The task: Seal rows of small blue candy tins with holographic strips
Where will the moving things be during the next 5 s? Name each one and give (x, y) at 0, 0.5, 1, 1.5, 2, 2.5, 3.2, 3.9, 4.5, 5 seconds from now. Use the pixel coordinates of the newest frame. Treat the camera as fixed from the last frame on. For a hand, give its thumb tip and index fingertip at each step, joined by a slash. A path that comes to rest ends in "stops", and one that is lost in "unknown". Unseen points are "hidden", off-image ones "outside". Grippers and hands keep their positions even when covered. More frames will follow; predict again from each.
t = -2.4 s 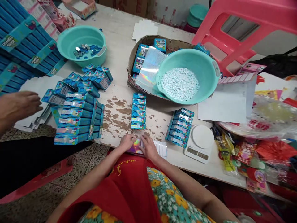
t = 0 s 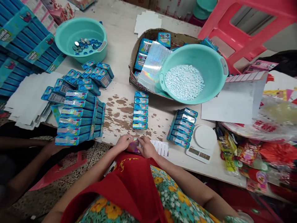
holographic strip: hidden hidden (139, 136) (138, 107) (140, 104) (140, 107) (140, 107) hidden hidden hidden
holographic strip: hidden hidden hidden hidden hidden hidden (130, 137) (138, 99) (141, 101) (141, 101)
left hand: (133, 138)/(133, 143) (133, 138)/(134, 141) (135, 135)/(136, 132) (133, 105)/(133, 105) (136, 109)/(134, 105) (131, 139)/(131, 143) (127, 133)/(130, 133) (133, 97)/(133, 96) (131, 123)/(131, 123) (129, 138)/(128, 142)
right hand: (139, 147)/(137, 138) (139, 149)/(138, 147) (143, 137)/(148, 139) (141, 106)/(143, 108) (144, 104)/(149, 102) (135, 145)/(134, 137) (134, 138)/(138, 139) (142, 97)/(142, 99) (148, 108)/(150, 104) (131, 146)/(129, 137)

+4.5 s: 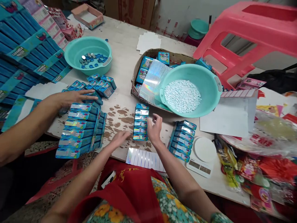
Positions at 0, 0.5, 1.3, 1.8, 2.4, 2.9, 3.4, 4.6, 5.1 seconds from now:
holographic strip: hidden hidden hidden hidden hidden hidden hidden (137, 144) (141, 107)
left hand: (132, 133)/(132, 133) (130, 148)/(128, 153) (130, 148)/(129, 151) unknown
right hand: (149, 120)/(151, 116) (130, 158)/(129, 148) (133, 159)/(130, 153) (132, 160)/(129, 149) (133, 160)/(130, 154) (132, 156)/(131, 150) (131, 156)/(128, 149) (141, 147)/(144, 149) (145, 108)/(146, 111)

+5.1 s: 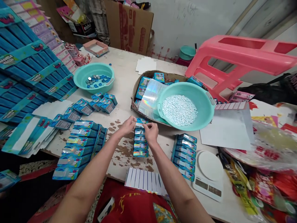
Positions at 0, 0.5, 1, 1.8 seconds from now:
holographic strip: (140, 123) (138, 121) (139, 119) (129, 116)
left hand: (136, 123)/(136, 123) (135, 121)/(135, 120) (135, 118)/(136, 118) (126, 116)/(126, 116)
right hand: (144, 124)/(145, 126) (143, 122)/(144, 124) (144, 118)/(144, 120) (144, 118)/(145, 119)

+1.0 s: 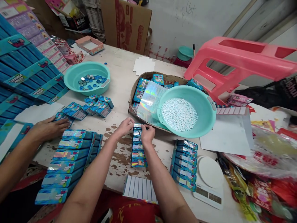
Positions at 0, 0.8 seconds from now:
holographic strip: (138, 126) (127, 123)
left hand: (134, 125)/(134, 124) (124, 123)/(124, 122)

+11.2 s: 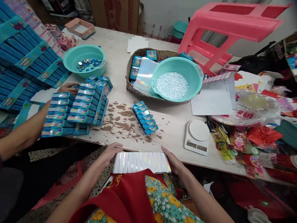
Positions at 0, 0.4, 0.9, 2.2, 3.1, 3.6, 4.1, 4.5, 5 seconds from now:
holographic sticker sheet: (142, 162) (94, 200) outside outside (143, 169) (145, 149) (147, 146) (146, 144) (146, 142)
left hand: (125, 148)/(123, 147) outside/(52, 199) outside outside (127, 161)/(129, 160) (131, 141)/(131, 140) (142, 110)/(150, 113) (158, 143)/(158, 142) (159, 139)/(157, 142)
right hand: (161, 148)/(159, 159) (127, 204)/(130, 175) (115, 215)/(116, 196) outside/(147, 217) (161, 162)/(161, 162) (161, 139)/(159, 140) (159, 121)/(153, 122) (165, 143)/(164, 137) (164, 148)/(162, 146)

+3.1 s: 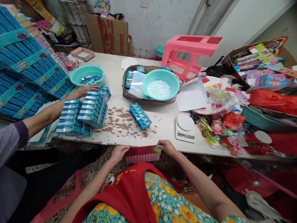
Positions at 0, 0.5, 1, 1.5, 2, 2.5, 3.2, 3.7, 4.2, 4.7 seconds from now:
holographic sticker sheet: (142, 154) (142, 138) (144, 136) (143, 133) (142, 132) (146, 116) (146, 116) (146, 116) (145, 123) (145, 124)
holographic strip: hidden hidden hidden hidden (156, 134) (160, 128) (145, 123) stops
left hand: (128, 150)/(130, 150) (131, 133)/(130, 134) (138, 108)/(144, 111) (152, 132)/(153, 133) (153, 131)/(152, 134) (159, 126)/(160, 128) (142, 122)/(141, 123) (140, 129)/(142, 131) (149, 131)/(149, 134) (149, 131)/(148, 134)
right hand: (157, 147)/(156, 148) (155, 130)/(154, 131) (152, 116)/(148, 118) (158, 133)/(157, 128) (158, 137)/(156, 136) (161, 124)/(162, 126) (148, 119)/(148, 120) (154, 118)/(154, 118) (155, 136)/(151, 132) (156, 131)/(157, 133)

